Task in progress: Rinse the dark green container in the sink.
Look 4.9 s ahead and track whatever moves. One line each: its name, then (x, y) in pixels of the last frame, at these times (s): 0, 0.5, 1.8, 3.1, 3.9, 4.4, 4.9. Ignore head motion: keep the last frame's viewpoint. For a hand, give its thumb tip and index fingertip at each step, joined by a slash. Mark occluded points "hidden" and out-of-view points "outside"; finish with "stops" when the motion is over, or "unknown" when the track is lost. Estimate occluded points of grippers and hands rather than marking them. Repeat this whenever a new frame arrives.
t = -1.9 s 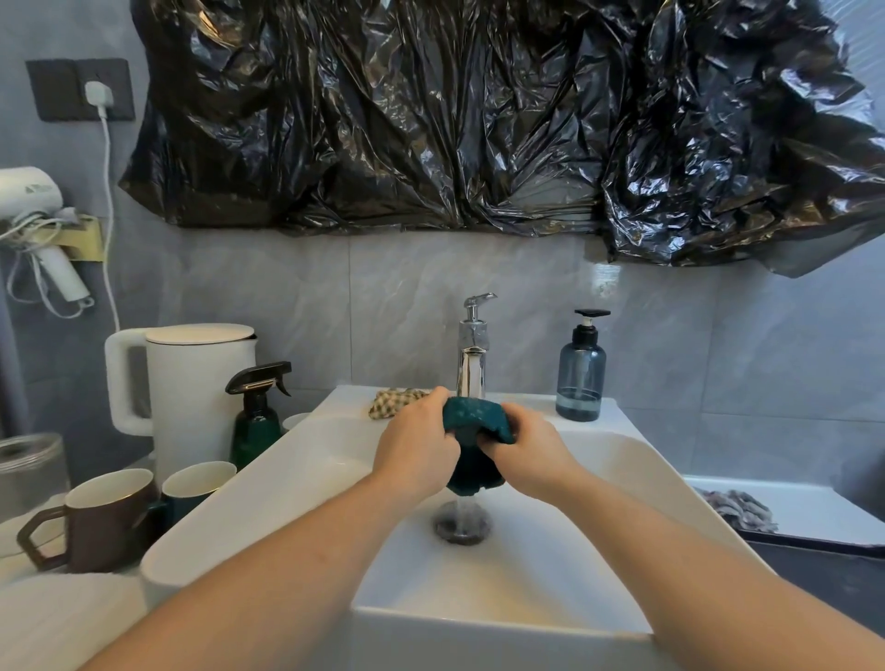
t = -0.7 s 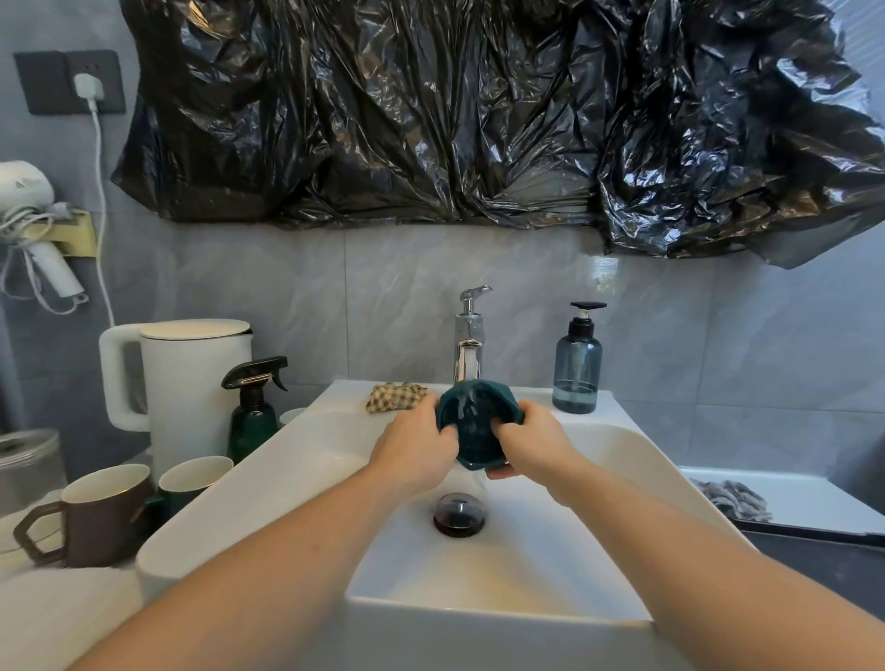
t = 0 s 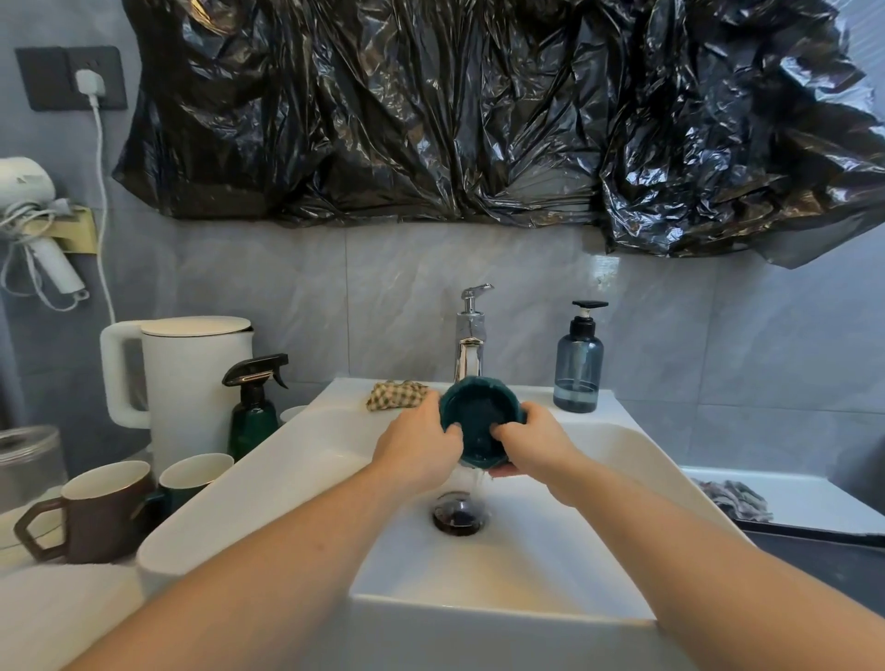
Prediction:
dark green faceted container: (481, 421) (482, 432) (473, 427) (468, 434) (476, 448) stops
left hand: (457, 420)/(454, 405) (459, 414)/(451, 412) (435, 420)/(449, 401) (434, 408)/(443, 417) (446, 419)/(456, 431) (430, 436)/(445, 435) (431, 421)/(445, 433)
right hand: (495, 430)/(496, 417) (502, 431)/(497, 422) (485, 441)/(483, 423) (480, 409)/(474, 421) (497, 425)/(488, 445) (487, 409)/(482, 432) (496, 421)/(481, 450)

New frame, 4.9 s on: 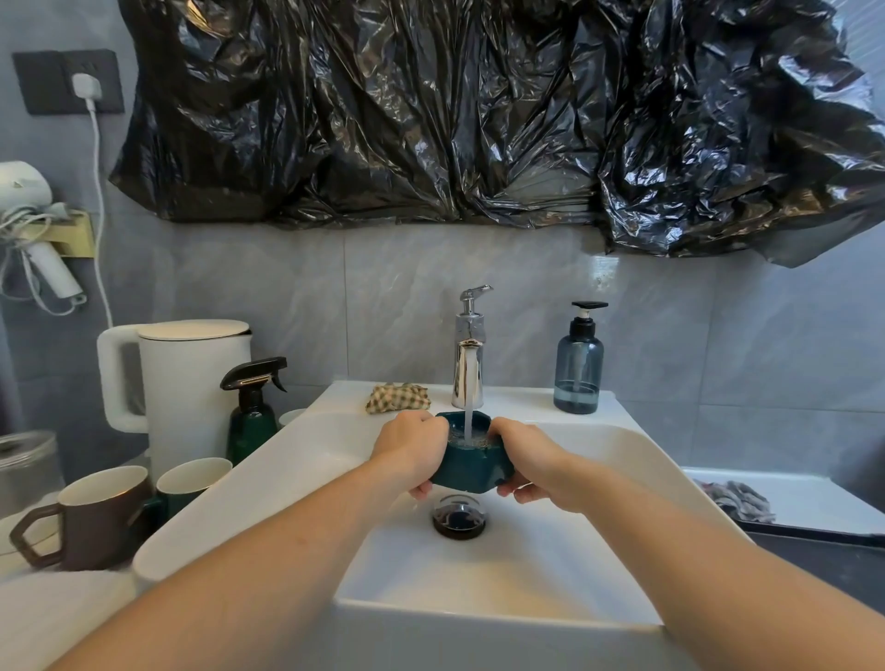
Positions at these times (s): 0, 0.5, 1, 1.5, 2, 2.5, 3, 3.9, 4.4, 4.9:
left hand: (431, 424)/(445, 436) (424, 418)/(431, 434) (448, 425)/(445, 429) (443, 445)/(453, 418) (447, 449)/(454, 450) (428, 447)/(446, 454) (440, 435)/(451, 458) (441, 431)/(443, 461) (447, 416)/(453, 456) (471, 291)/(471, 259)
right hand: (497, 423)/(481, 453) (487, 421)/(473, 459) (480, 436)/(476, 456) (497, 454)/(480, 441) (491, 440)/(487, 449) (483, 435)/(479, 451) (490, 428)/(485, 452) (499, 426)/(496, 460) stops

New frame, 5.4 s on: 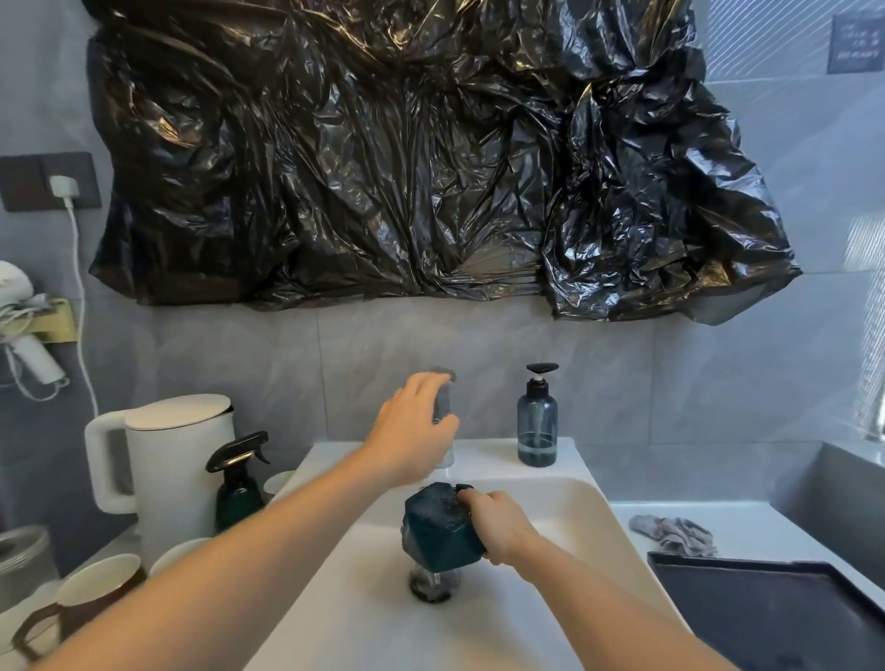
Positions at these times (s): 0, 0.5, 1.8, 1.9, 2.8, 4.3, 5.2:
dark green faceted container: (441, 527) (437, 511) (439, 509) (439, 508) (436, 496) (438, 483) (437, 482)
left hand: (446, 413)/(449, 378) (402, 464)/(415, 490) (407, 484)/(425, 498) (408, 484)/(428, 492) (409, 483)/(424, 457) (415, 504)/(422, 452) (414, 503)/(422, 453)
right hand: (465, 492)/(465, 518) (458, 473)/(453, 501) (456, 468)/(451, 496) (456, 467)/(448, 490) (445, 462)/(444, 448) (445, 496)/(452, 460) (438, 497)/(451, 461)

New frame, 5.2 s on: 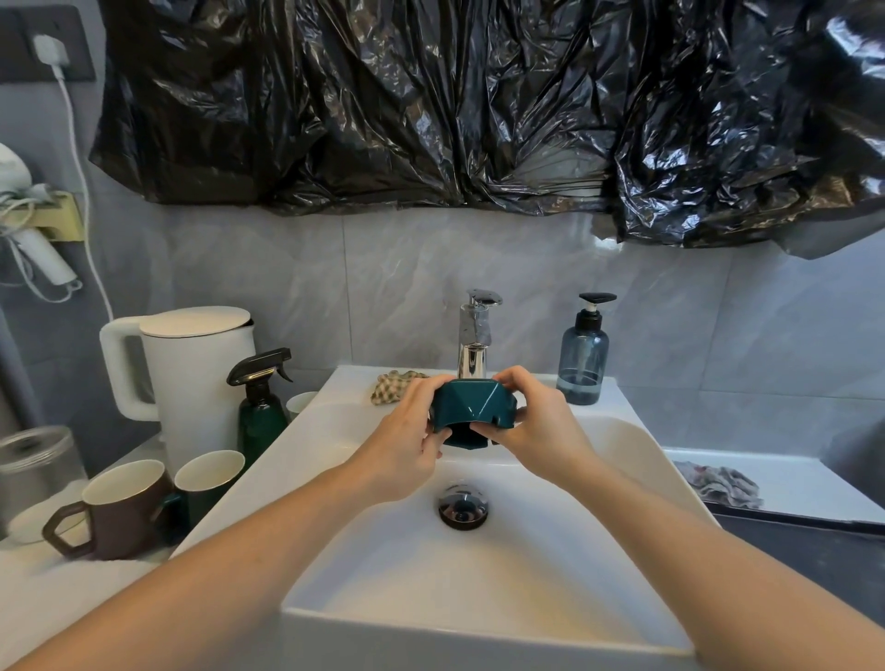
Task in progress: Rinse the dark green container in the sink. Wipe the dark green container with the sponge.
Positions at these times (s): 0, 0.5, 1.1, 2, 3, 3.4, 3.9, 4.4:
dark green faceted container: (473, 411) (453, 435) (358, 386) (396, 388) (447, 428) (449, 426) (451, 430) (454, 414)
checkered sponge: (396, 386) (396, 386) (415, 389) (513, 397) (472, 405) (456, 427) (473, 406) (460, 414)
left hand: (446, 430)/(458, 379) (453, 434)/(437, 408) (355, 376)/(331, 375) (382, 359)/(366, 375) (435, 392)/(450, 410) (438, 393)/(429, 413) (451, 388)/(439, 413) (442, 383)/(432, 401)
right hand: (474, 427)/(490, 390) (452, 450)/(465, 411) (420, 401)/(407, 372) (518, 371)/(511, 375) (459, 413)/(451, 391) (449, 441)/(436, 441) (452, 436)/(439, 435) (465, 425)/(458, 428)

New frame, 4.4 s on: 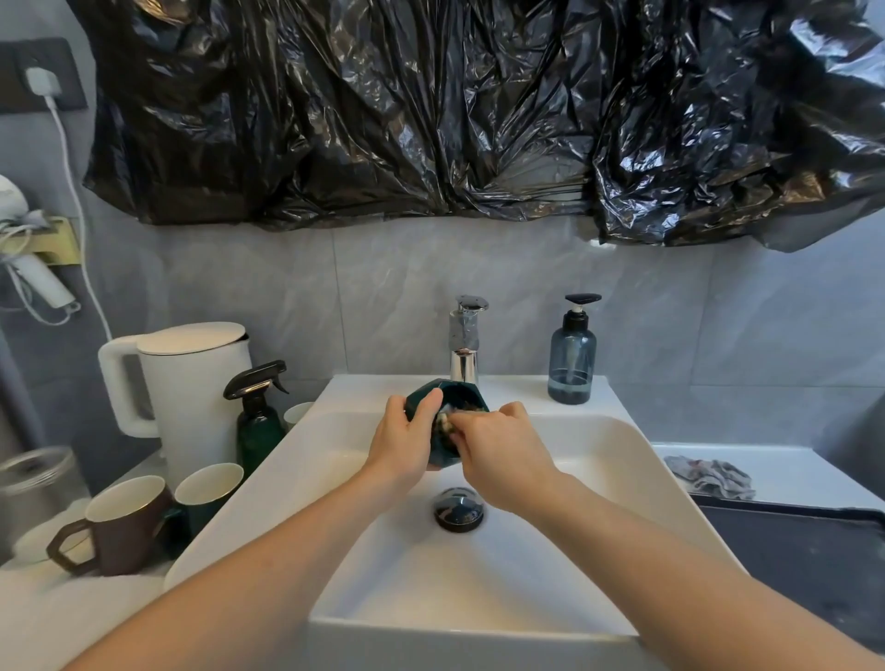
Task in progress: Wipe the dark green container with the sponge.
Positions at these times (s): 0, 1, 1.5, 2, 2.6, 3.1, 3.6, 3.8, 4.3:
dark green faceted container: (445, 419) (452, 412) (457, 408) (454, 415) (452, 404) stops
left hand: (432, 389)/(423, 407) (433, 383)/(428, 404) (442, 376)/(438, 397) (441, 381)/(444, 403) (438, 373)/(432, 397) (442, 379)/(439, 396) (435, 371)/(432, 392) (445, 380)/(440, 398) (442, 376)/(437, 398)
right hand: (456, 430)/(449, 433) (445, 425)/(445, 442) (474, 424)/(459, 411) (452, 424)/(434, 431) (456, 423)/(439, 433) (471, 410)/(460, 402) (463, 408)/(456, 418) (478, 402)/(465, 399) (466, 413)/(452, 409)

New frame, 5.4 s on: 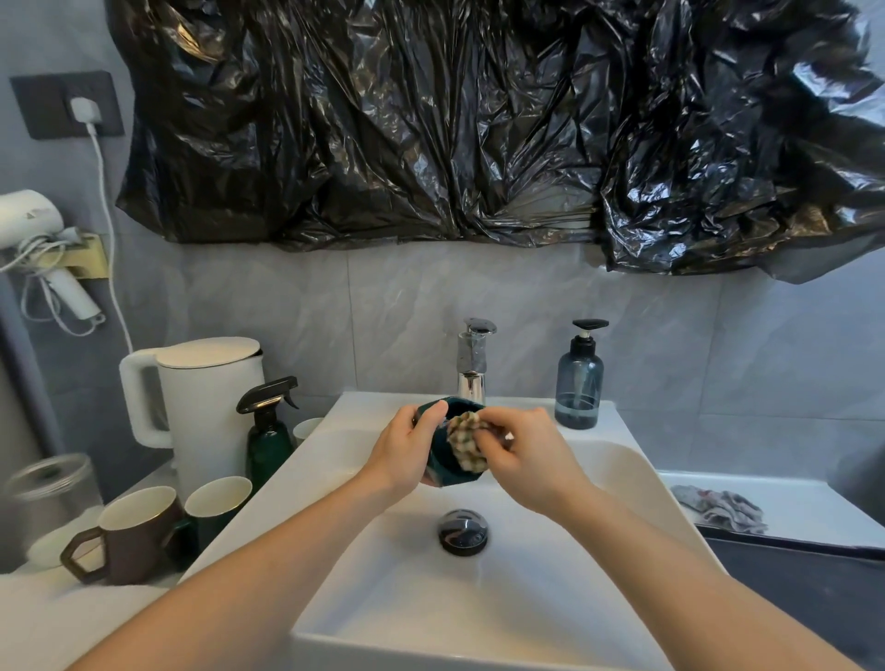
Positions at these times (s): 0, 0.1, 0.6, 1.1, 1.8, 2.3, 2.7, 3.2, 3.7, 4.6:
dark green faceted container: (451, 441) (437, 445) (420, 450) (422, 446) (427, 455) (430, 445) (443, 458) (427, 450) (433, 456) (436, 423)
checkered sponge: (467, 441) (477, 431) (467, 428) (469, 452) (449, 424) (470, 424) (458, 423) (445, 421) (464, 424) (475, 416)
left hand: (444, 398)/(439, 422) (426, 406)/(420, 425) (423, 433)/(403, 427) (420, 429)/(404, 428) (432, 433)/(416, 432) (426, 425)/(416, 428) (427, 449)/(424, 446) (402, 437)/(405, 430) (413, 442)/(420, 433) (410, 413)/(420, 400)
right hand: (479, 429)/(472, 440) (490, 420)/(476, 425) (482, 422)/(462, 412) (477, 436)/(458, 424) (457, 445)/(434, 396) (462, 437)/(443, 406) (475, 445)/(447, 411) (452, 442)/(433, 395) (455, 437)/(461, 382) (464, 426)/(463, 382)

